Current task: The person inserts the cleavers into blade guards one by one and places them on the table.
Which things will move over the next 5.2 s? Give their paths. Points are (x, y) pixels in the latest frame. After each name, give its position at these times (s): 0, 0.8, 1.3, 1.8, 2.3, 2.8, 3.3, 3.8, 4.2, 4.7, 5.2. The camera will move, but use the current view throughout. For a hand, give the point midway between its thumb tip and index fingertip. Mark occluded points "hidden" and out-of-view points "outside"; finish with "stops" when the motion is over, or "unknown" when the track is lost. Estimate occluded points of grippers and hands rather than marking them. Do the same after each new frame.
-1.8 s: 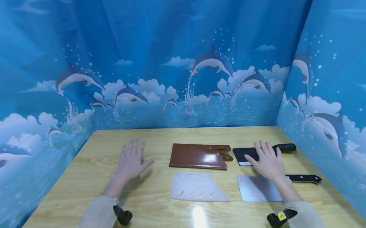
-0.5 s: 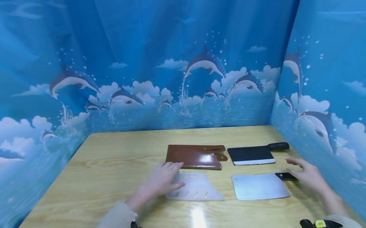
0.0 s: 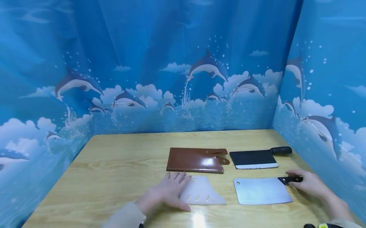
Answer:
translucent white plastic blade guard: (193, 191) (191, 192) (189, 193) (189, 185) (186, 183) (185, 184) (185, 185) (186, 183) (185, 180) (184, 184) (184, 183)
silver cleaver with black riveted handle: (266, 190) (266, 189) (267, 190) (265, 190) (253, 176) (240, 172) (235, 172) (235, 170) (232, 168) (231, 172) (233, 176)
left hand: (191, 191) (188, 192) (185, 193) (184, 185) (181, 183) (180, 183) (182, 183) (182, 183) (182, 180) (180, 184) (180, 183)
right hand: (287, 178) (287, 183) (288, 183) (288, 186) (274, 180) (262, 174) (256, 173) (257, 170) (255, 169) (254, 171) (255, 174)

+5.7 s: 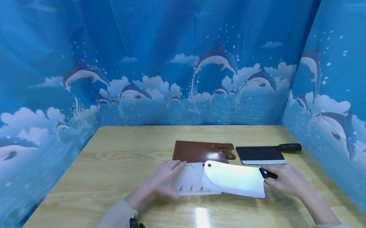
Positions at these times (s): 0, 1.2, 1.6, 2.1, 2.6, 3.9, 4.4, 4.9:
translucent white plastic blade guard: (189, 179) (185, 187) (182, 188) (181, 191) (182, 190) (192, 191) (199, 193) (199, 192)
silver cleaver with black riveted handle: (241, 179) (237, 193) (235, 196) (234, 200) (230, 198) (213, 195) (206, 194) (204, 191)
left hand: (183, 180) (182, 185) (179, 187) (178, 190) (179, 189) (189, 189) (196, 191) (195, 189)
right hand: (263, 174) (259, 185) (256, 190) (255, 194) (252, 193) (236, 191) (228, 189) (226, 187)

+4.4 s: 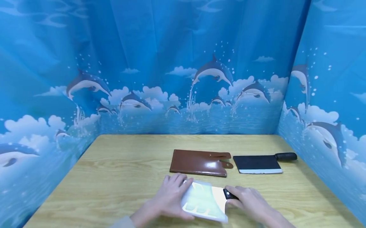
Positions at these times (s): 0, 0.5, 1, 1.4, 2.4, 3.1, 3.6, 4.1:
translucent white plastic blade guard: (197, 199) (196, 199) (200, 191) (202, 183) (216, 189) (215, 194) stops
silver cleaver with black riveted handle: (203, 200) (202, 198) (206, 191) (209, 183) (223, 188) (221, 193) stops
left hand: (193, 198) (192, 197) (190, 190) (190, 179) (205, 188) (205, 193) (204, 194) (195, 176)
right hand: (225, 196) (223, 194) (228, 186) (238, 180) (261, 183) (257, 188) (257, 189) (264, 177)

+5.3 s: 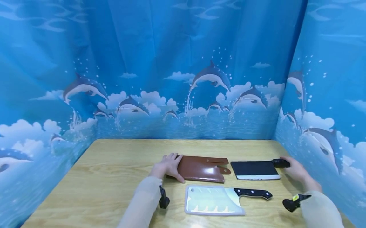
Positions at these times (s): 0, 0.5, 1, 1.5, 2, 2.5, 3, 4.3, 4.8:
brown leather cleaver sheath: (197, 169) (197, 169) (195, 168) (192, 167) (187, 164) (189, 168) (189, 170) (193, 174) (198, 178)
black-bladed cleaver: (259, 169) (258, 170) (259, 171) (259, 172) (258, 172) (258, 173) (251, 171) (235, 174) (231, 177)
left hand: (183, 167) (184, 169) (183, 169) (182, 169) (175, 166) (174, 170) (173, 173) (176, 176) (180, 178)
right hand: (283, 163) (280, 163) (278, 170) (278, 170) (278, 170) (279, 172) (273, 167) (249, 166) (238, 167)

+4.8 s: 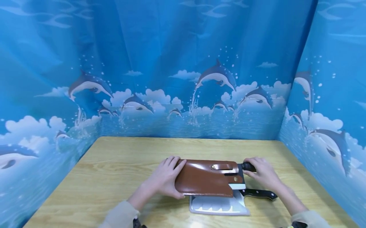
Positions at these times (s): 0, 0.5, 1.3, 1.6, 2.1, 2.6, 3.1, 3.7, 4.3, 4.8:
brown leather cleaver sheath: (203, 177) (199, 176) (200, 178) (200, 177) (202, 177) (202, 177) (200, 174) (202, 176) (207, 175) (212, 170)
black-bladed cleaver: (236, 177) (230, 174) (232, 174) (232, 172) (235, 172) (238, 170) (235, 166) (237, 167) (240, 165) (244, 163)
left hand: (185, 177) (181, 177) (181, 177) (181, 177) (183, 177) (184, 178) (182, 174) (183, 177) (188, 175) (195, 171)
right hand: (243, 167) (240, 170) (235, 169) (239, 170) (240, 169) (236, 168) (237, 164) (238, 165) (241, 163) (245, 161)

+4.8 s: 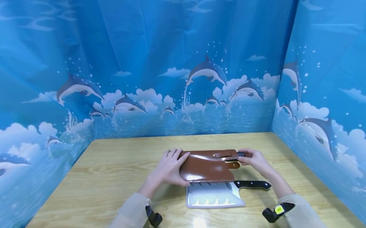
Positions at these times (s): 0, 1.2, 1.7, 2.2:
brown leather cleaver sheath: (205, 166) (216, 159) (216, 160) (216, 163)
black-bladed cleaver: (237, 156) (244, 152) (241, 154) (240, 157)
left hand: (189, 167) (203, 161) stops
right hand: (238, 155) (248, 149) (247, 151) (245, 154)

